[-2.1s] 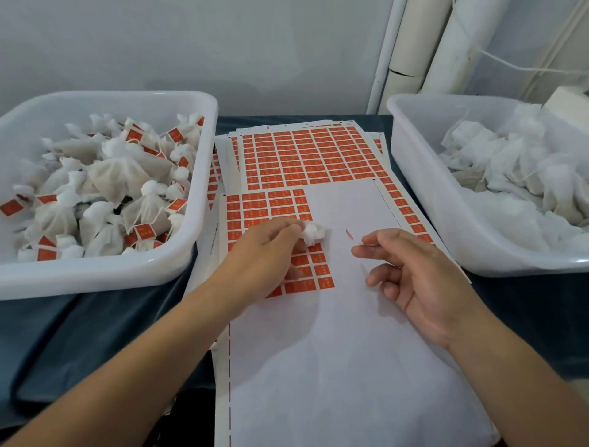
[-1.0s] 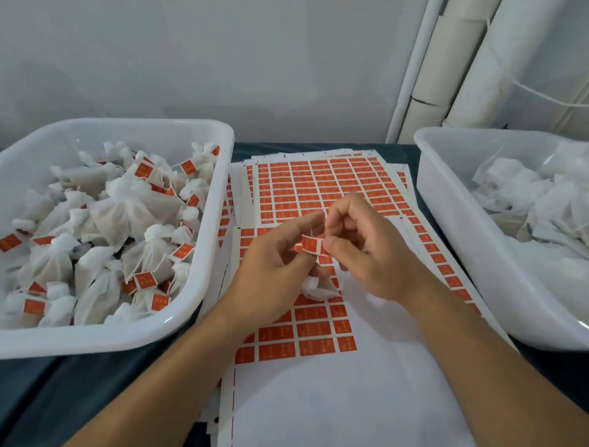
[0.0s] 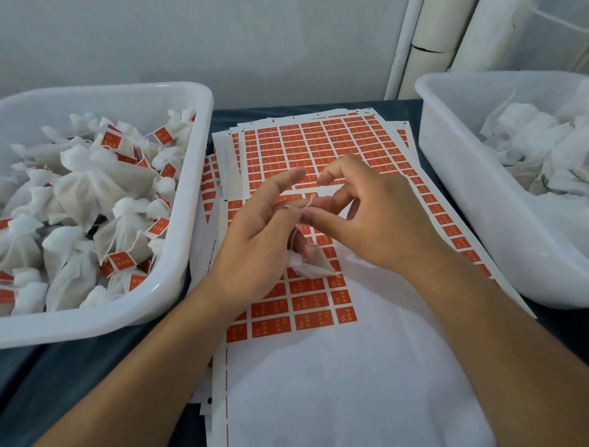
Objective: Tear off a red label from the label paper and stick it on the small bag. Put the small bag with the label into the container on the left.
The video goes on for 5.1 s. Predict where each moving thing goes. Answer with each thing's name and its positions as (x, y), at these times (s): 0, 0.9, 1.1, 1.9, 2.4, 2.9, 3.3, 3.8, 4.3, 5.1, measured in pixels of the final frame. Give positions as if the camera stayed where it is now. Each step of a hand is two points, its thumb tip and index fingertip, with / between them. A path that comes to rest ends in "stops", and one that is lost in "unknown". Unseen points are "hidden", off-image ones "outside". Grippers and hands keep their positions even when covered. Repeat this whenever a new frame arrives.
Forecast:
small white drawstring bag: (311, 263) (274, 226) (274, 226) (273, 224) (286, 235) (298, 245) (303, 226) (118, 219) hidden hidden
red label: (296, 206) (307, 193) (310, 192) (308, 197) (306, 195) (335, 180) (347, 192) (126, 199) hidden hidden
left hand: (293, 201)/(307, 168) (316, 190)/(301, 167) (317, 189)/(295, 162) (309, 192)/(309, 194) (303, 190)/(309, 199) (326, 221)/(317, 201) (310, 209)/(311, 198) (102, 162)/(101, 132) (127, 114)/(128, 92) (313, 212)/(308, 225)
right hand: (295, 210)/(309, 176) (311, 185)/(315, 180) (313, 183)/(321, 173) (309, 184)/(324, 161) (311, 191)/(307, 192) (339, 169)/(334, 180) (347, 180)/(325, 186) (339, 209)/(325, 205) (319, 192)/(306, 212) (381, 62)/(369, 92)

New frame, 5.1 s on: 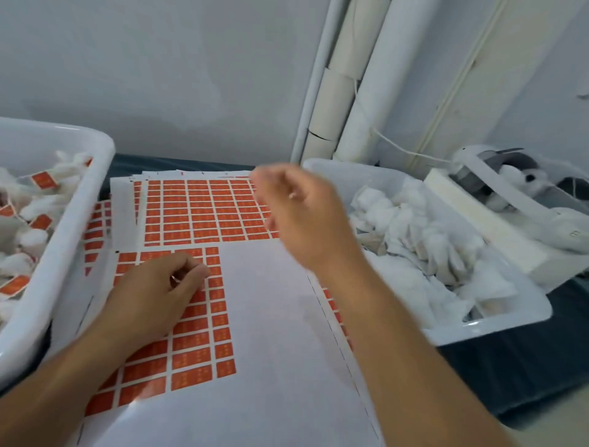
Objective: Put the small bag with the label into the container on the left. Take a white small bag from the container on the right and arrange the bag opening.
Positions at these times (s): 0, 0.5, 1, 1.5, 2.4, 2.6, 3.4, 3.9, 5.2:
small white drawstring bag: hidden hidden hidden (322, 185) (214, 269) (220, 273) (216, 296) (217, 280) (189, 250)
left hand: (207, 268)/(202, 279) (212, 273)/(204, 280) (212, 274)/(203, 281) (211, 250)/(217, 256) (200, 251)/(207, 259) (205, 254)/(210, 261) (215, 260)/(230, 284) (218, 262)/(221, 241) (214, 272)/(206, 288)
right hand: (253, 165)/(249, 180) (409, 230)/(416, 239) (410, 248)/(419, 262) (384, 101)/(334, 158) (213, 231)/(205, 228) (217, 229)/(212, 245) (238, 216)/(228, 226) (239, 214)/(228, 223) (230, 231)/(223, 240)

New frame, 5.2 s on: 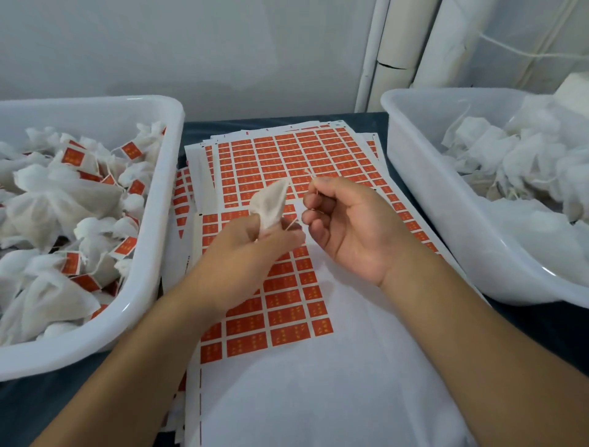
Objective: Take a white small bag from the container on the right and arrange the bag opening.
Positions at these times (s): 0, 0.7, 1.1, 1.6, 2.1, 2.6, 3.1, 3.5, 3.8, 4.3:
small white drawstring bag: (271, 205) (304, 252) (299, 246) (283, 252) (293, 238) (301, 225) (291, 224) (298, 229) stops
left hand: (298, 226)/(291, 244) (299, 229)/(329, 255) (278, 212)/(302, 251) (260, 201)/(282, 216) (268, 176)/(306, 198) (289, 196)/(296, 203) (286, 190)/(284, 200) (292, 205)/(284, 198) (284, 197)/(290, 201) (265, 191)/(267, 206)
right hand: (311, 181)/(306, 190) (282, 213)/(271, 216) (284, 212)/(283, 212) (275, 217)/(261, 207) (276, 211)/(273, 211) (293, 191)/(282, 200) (295, 192)/(273, 198) (289, 196)/(271, 211) (289, 193)/(277, 212) (287, 188)/(281, 217)

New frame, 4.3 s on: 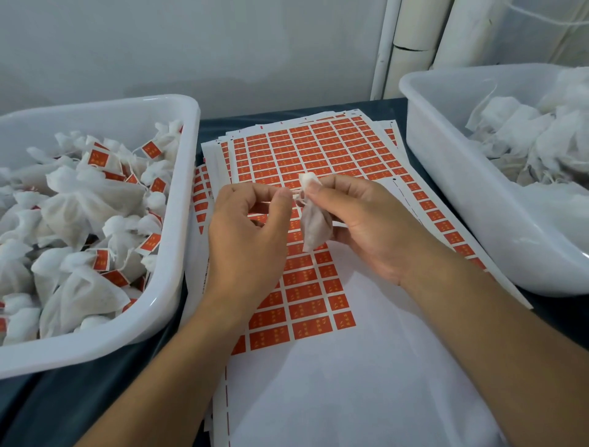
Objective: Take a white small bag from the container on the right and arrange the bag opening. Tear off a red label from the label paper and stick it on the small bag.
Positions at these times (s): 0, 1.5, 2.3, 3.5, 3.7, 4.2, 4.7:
small white drawstring bag: (314, 219) (294, 258) (293, 234) (313, 256) (316, 252) stops
left hand: (282, 183)/(285, 199) (272, 181)/(285, 193) (248, 186)/(277, 197) (169, 440)/(210, 426) (207, 372)/(227, 381) (225, 345)/(231, 352) (224, 348)/(234, 355)
right hand: (305, 180)/(299, 210) (281, 237)/(276, 208) (295, 206)/(296, 213) (302, 304)/(297, 254) (276, 360)/(272, 317) (219, 376)/(230, 324) (222, 354)/(241, 341)

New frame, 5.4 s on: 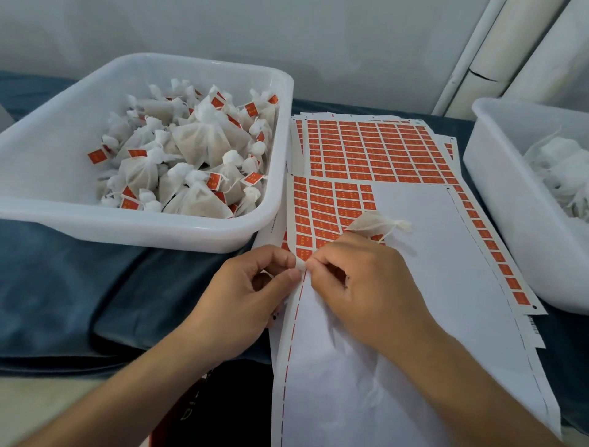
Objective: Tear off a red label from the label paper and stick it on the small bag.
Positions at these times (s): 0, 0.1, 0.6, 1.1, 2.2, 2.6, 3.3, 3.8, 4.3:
small white drawstring bag: (374, 224) (374, 224) (374, 224) (374, 224) (374, 224) (376, 217) (364, 229) (359, 238) (354, 244)
red label: (308, 262) (309, 261) (309, 262) (311, 261) (411, 139) (409, 145) (401, 151) (366, 189) (374, 181)
left hand: (300, 268)/(304, 276) (300, 269)/(304, 276) (296, 267)/(302, 270) (299, 272)/(310, 275) (398, 234)/(396, 205) (399, 215)/(388, 215) (374, 202)/(368, 186) (365, 205)/(383, 181) (335, 173)/(354, 169)
right hand: (305, 263)/(312, 270) (305, 260)/(313, 268) (302, 274)/(307, 266) (307, 258)/(313, 265) (427, 129)/(410, 132) (432, 141)/(418, 143) (421, 141)/(410, 147) (375, 182)/(379, 177) (380, 174)/(383, 168)

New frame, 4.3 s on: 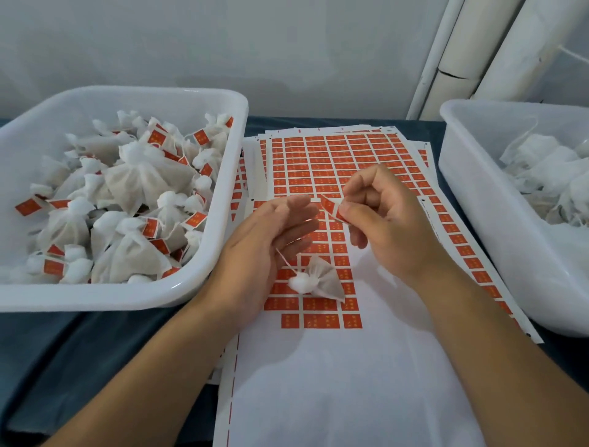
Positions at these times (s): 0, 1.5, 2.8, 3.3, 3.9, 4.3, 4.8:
red label: (333, 208) (337, 248) (341, 237) (328, 214) (312, 228) (309, 222) (309, 221)
left hand: (287, 205)/(310, 197) (307, 215)/(326, 212) (313, 224)/(339, 229) (320, 231)/(338, 220) (320, 239)/(333, 202) (309, 212)/(314, 177) (310, 216)/(307, 181)
right hand: (338, 201)/(341, 194) (316, 221)/(313, 234) (326, 203)/(319, 213) (339, 202)/(347, 195) (316, 219)/(333, 212) (308, 217)/(329, 203) (309, 219)/(313, 206)

